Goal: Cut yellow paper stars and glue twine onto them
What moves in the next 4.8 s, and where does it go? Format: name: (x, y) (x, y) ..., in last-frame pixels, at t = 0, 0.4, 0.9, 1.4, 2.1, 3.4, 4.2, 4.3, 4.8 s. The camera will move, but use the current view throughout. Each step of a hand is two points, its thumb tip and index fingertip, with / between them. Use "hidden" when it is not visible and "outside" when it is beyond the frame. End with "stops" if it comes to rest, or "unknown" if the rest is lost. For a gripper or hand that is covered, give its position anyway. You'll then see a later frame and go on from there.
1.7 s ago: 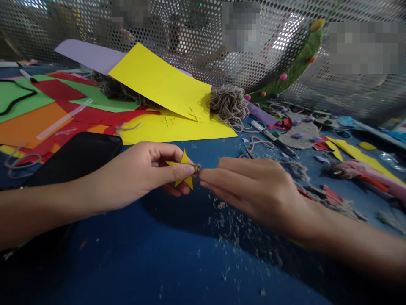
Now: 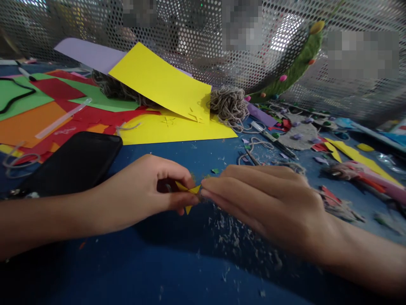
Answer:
small yellow paper star: (189, 194) (189, 182) (189, 188) (195, 188) (190, 176) (194, 193) (188, 170) (190, 177) (196, 194)
length of grey twine: (201, 195) (204, 183) (202, 191) (204, 187) (201, 179) (205, 192) (198, 174) (201, 181) (205, 194)
left hand: (196, 200)/(186, 211) (200, 187)/(194, 194) (199, 191)/(194, 200) (200, 195)/(201, 205) (197, 180)/(190, 182) (200, 198)/(190, 201) (195, 175)/(189, 178) (195, 181)/(189, 182) (205, 198)/(195, 201)
right hand: (218, 190)/(219, 200) (208, 189)/(207, 197) (217, 216)/(212, 221) (208, 183)/(210, 190) (211, 216)/(204, 205) (213, 188)/(218, 194) (205, 201)/(208, 207) (206, 201)/(205, 205) (207, 185)/(221, 198)

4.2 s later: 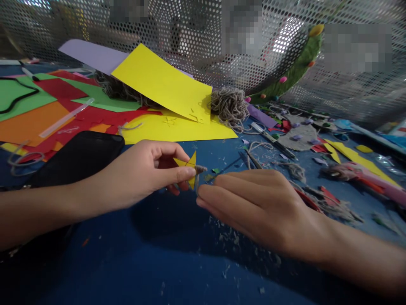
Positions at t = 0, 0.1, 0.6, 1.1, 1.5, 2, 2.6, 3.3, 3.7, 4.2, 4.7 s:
small yellow paper star: (189, 169) (191, 176) (197, 192) (194, 196) (194, 192) (189, 168) (193, 181) (200, 198) (198, 181) (189, 166) (194, 186)
length of grey twine: (199, 173) (203, 180) (206, 193) (207, 198) (206, 194) (202, 168) (203, 182) (210, 195) (209, 177) (199, 164) (205, 179)
left hand: (196, 174)/(191, 177) (196, 180)/(191, 181) (206, 196)/(197, 199) (205, 204)/(199, 207) (205, 197)/(195, 197) (199, 167)/(194, 177) (201, 179)/(193, 186) (206, 198)/(201, 202) (204, 180)/(197, 187) (195, 167)/(187, 173) (195, 190)/(190, 194)
right hand: (206, 199)/(209, 205) (207, 199)/(206, 203) (208, 184)/(221, 197) (204, 185)/(216, 200) (206, 178)/(218, 194) (203, 187)/(213, 198) (202, 205)/(206, 212) (203, 179)/(210, 190) (204, 175)/(212, 189) (206, 186)/(210, 191) (205, 194)/(209, 200)

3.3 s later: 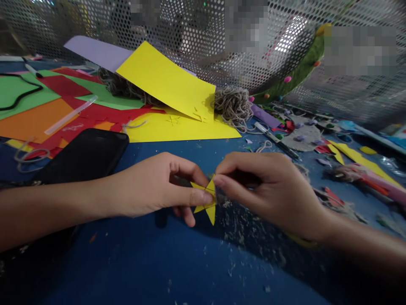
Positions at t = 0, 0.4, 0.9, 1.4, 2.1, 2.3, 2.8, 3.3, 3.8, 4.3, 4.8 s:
small yellow paper star: (207, 197) (205, 180) (195, 165) (200, 186) (203, 184) (202, 180) (198, 185) (203, 187) (198, 201) stops
length of grey twine: (217, 194) (216, 177) (205, 163) (212, 179) (214, 182) (214, 180) (213, 186) (209, 192) (203, 201) (202, 198) (195, 174)
left hand: (214, 198)/(209, 201) (212, 179)/(204, 186) (202, 166)/(193, 172) (201, 189)/(196, 193) (210, 186)/(202, 191) (210, 181)/(201, 185) (200, 182)/(196, 191) (195, 186)/(196, 201) (184, 205)/(195, 214) (165, 233)/(198, 211) (156, 263)/(202, 208)
right hand: (211, 178)/(218, 190) (211, 174)/(218, 188) (214, 186)/(216, 190) (213, 193)/(216, 199) (209, 175)/(213, 185) (208, 171)/(212, 181) (214, 174)/(223, 190) (211, 183)/(211, 194) (207, 196)/(208, 198) (199, 186)/(201, 187) (189, 161)/(183, 165)

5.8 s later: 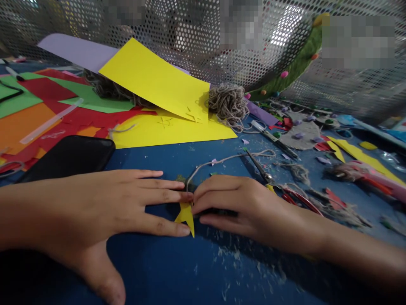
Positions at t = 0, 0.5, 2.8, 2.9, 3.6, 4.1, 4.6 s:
pink hot glue gun: (377, 181) (377, 181) (337, 132) (297, 138) (225, 152) (220, 151) (219, 149)
left hand: (114, 300)/(187, 229) (119, 294)/(188, 229) outside/(186, 235) (115, 299)/(187, 231) (126, 299)/(188, 231) (126, 304)/(187, 230) outside/(188, 230)
right hand: (203, 218)/(191, 218) (204, 216)/(196, 220) (322, 163)/(357, 144) (289, 168)/(324, 147) (240, 170)/(254, 155) (238, 168)/(249, 151) (234, 164)/(241, 150)

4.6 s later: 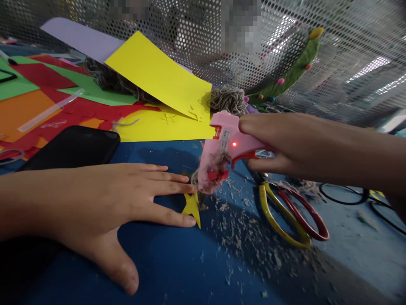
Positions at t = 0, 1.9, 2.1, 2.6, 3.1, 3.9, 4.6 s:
length of grey twine: (193, 176) (193, 176) (193, 176) (196, 181) (195, 183) (201, 201) (205, 163)
pink hot glue gun: (227, 146) hidden (350, 182) stops
left hand: (140, 294)/(197, 221) (135, 287)/(196, 223) (135, 288)/(196, 222) (136, 286)/(195, 221) (137, 282)/(193, 219) (150, 303)/(201, 223) outside/(202, 224)
right hand: (239, 161)/(245, 148) (275, 169)/(262, 160) (214, 180)/(195, 180) (204, 192)/(192, 198) (202, 194)/(196, 200) (203, 195)/(198, 200) (206, 198)/(202, 207)

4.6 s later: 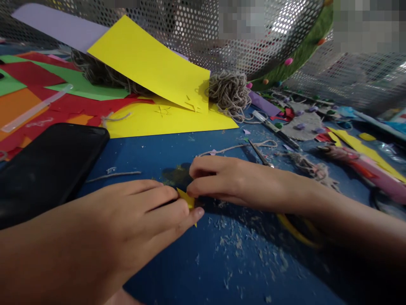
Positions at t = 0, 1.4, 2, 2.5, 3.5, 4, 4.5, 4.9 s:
length of grey twine: (200, 156) (197, 197) (197, 196) (200, 157) (198, 198) stops
left hand: outside/(198, 223) (163, 290)/(201, 228) (169, 300)/(198, 225) (172, 300)/(196, 225) (159, 274)/(196, 222) (157, 271)/(195, 223) unknown
right hand: (201, 194)/(198, 204) (202, 191)/(194, 195) (199, 192)/(197, 195) (198, 191)/(195, 197) (202, 186)/(195, 197) (204, 181)/(193, 198) (205, 180)/(195, 199) (208, 183)/(195, 197)

